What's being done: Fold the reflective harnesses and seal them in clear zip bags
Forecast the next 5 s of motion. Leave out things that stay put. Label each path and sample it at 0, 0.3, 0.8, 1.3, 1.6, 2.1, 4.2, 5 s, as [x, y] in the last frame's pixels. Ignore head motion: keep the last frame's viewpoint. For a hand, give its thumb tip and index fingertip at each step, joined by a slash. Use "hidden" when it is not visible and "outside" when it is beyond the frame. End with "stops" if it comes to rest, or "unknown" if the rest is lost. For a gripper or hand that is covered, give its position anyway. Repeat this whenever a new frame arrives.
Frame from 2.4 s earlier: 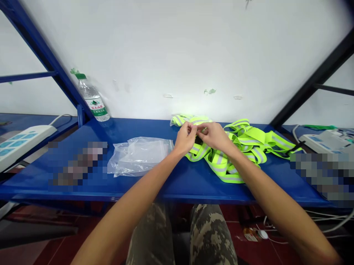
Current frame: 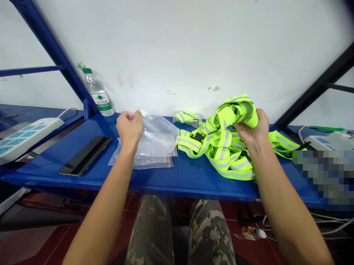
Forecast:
pile of neon reflective harnesses: [232, 151] [232, 151] [232, 151] [232, 151] [232, 151] [232, 151] [249, 133] [249, 132]
neon reflective harness: [235, 113] [218, 113] [214, 122] [211, 118] [204, 121] [201, 123] [215, 125] hidden
clear zip bag: [158, 133] [150, 129] [150, 129] [150, 129] [150, 129] [150, 129] [150, 129] [159, 131]
stack of clear zip bags: [144, 153] [144, 153] [144, 153] [144, 153] [144, 153] [144, 153] [144, 153] [146, 143]
left hand: [139, 118]/[131, 114] [201, 121]/[191, 106] [195, 127]/[196, 103] [204, 124]/[197, 112] [206, 120]/[198, 114] [207, 121]/[200, 112] unknown
right hand: [248, 108]/[244, 108] [230, 108]/[229, 110] [236, 115]/[234, 106] [225, 117]/[228, 109] [209, 134]/[198, 132] [210, 131]/[204, 124] [215, 135]/[214, 125] [195, 126]/[200, 122]

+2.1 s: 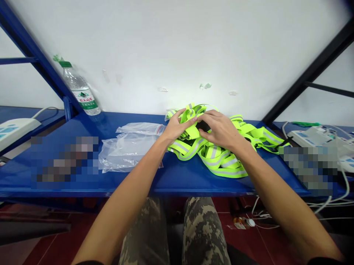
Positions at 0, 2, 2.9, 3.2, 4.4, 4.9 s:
pile of neon reflective harnesses: [230, 149] [239, 131] stops
neon reflective harness: [192, 121] [206, 123] hidden hidden hidden hidden
neon reflective harness: [171, 115] [171, 115] [175, 117] [179, 113] [173, 118] [174, 119]
clear zip bag: [141, 129] [141, 129] [150, 131] hidden hidden hidden
clear zip bag: [170, 115] [170, 115] [177, 118] [182, 115] [178, 118] [180, 119]
stack of clear zip bags: [129, 152] [129, 152] [133, 145] [135, 144] stops
right hand: [202, 129]/[196, 123] [207, 133]/[206, 123] [187, 124]/[193, 120] [191, 117]/[195, 111] [183, 123]/[187, 119] [183, 124]/[188, 121]

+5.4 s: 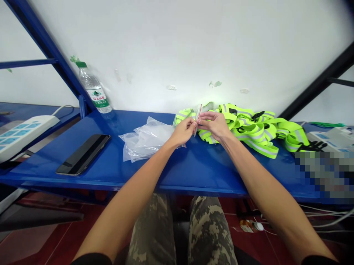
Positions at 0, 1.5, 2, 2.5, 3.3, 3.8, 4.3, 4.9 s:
neon reflective harness: [185, 117] [191, 118] [197, 117] [212, 107] [205, 125] [200, 124] [203, 123] [199, 125]
clear zip bag: [190, 118] [194, 117] [198, 118] [157, 118] [156, 124] stops
left hand: [198, 123]/[196, 127] [193, 117]/[193, 121] [180, 105]/[179, 110] [140, 104]/[142, 106] [202, 125]/[197, 118] [206, 115]/[203, 116] [202, 116]/[203, 109] [190, 110]/[189, 109]
right hand: [195, 121]/[200, 117] [201, 121]/[200, 118] [206, 116]/[206, 120] [238, 96]/[236, 103] [207, 127]/[209, 117] [201, 127]/[199, 114] [205, 125]/[201, 112] [202, 131]/[196, 122]

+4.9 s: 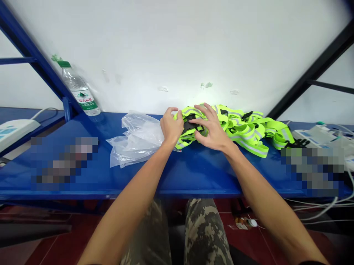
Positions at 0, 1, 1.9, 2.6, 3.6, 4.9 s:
neon reflective harness: [190, 127] [197, 130] [198, 129] [200, 121] [190, 123] [201, 124]
clear zip bag: [142, 127] [142, 127] [142, 127] [148, 134] [126, 135] [126, 135]
stack of clear zip bags: [133, 148] [133, 148] [133, 148] [144, 146] [116, 151] [116, 151]
left hand: [181, 111]/[180, 111] [200, 115]/[196, 113] [192, 112]/[191, 113] [173, 143]/[167, 122] [181, 123]/[177, 112] [176, 110]/[175, 109]
right hand: [194, 133]/[187, 124] [203, 134]/[199, 124] [212, 131]/[209, 126] [211, 118]/[217, 98] [186, 134]/[189, 116] [226, 82]/[219, 88]

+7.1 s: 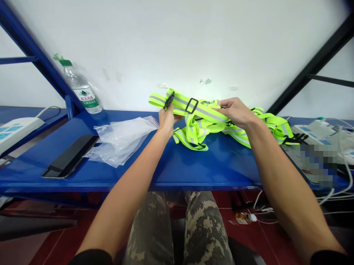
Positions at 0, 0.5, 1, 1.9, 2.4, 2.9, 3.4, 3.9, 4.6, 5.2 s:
neon reflective harness: [194, 118] [193, 127] [200, 124] [197, 128] [226, 124] [216, 127] [210, 134] [206, 137] [209, 132] [203, 136]
right hand: [208, 111]/[210, 113] [219, 133]/[212, 123] [220, 94]/[223, 89] [207, 137]/[206, 131] [277, 64]/[298, 70] [244, 72]/[243, 77] [223, 103]/[222, 95] [206, 137]/[195, 134] [227, 98]/[227, 95] [188, 113]/[192, 117]

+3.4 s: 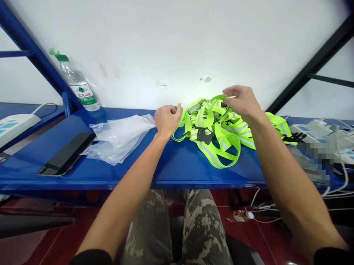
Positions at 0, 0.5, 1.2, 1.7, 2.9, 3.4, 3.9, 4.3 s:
neon reflective harness: [209, 132] [205, 136] [209, 131] [202, 135] [204, 108] [216, 101] [191, 129] [197, 127]
left hand: [180, 105]/[176, 117] [177, 124]/[172, 108] [177, 102]/[173, 109] [180, 97]/[187, 105] [182, 123]/[178, 124] [176, 106]/[176, 105] unknown
right hand: [223, 102]/[222, 94] [205, 136]/[194, 133] [227, 97]/[227, 94] [188, 112]/[192, 116] [216, 54]/[216, 67] [292, 36]/[276, 49] [204, 110]/[203, 109] [217, 103]/[215, 108]

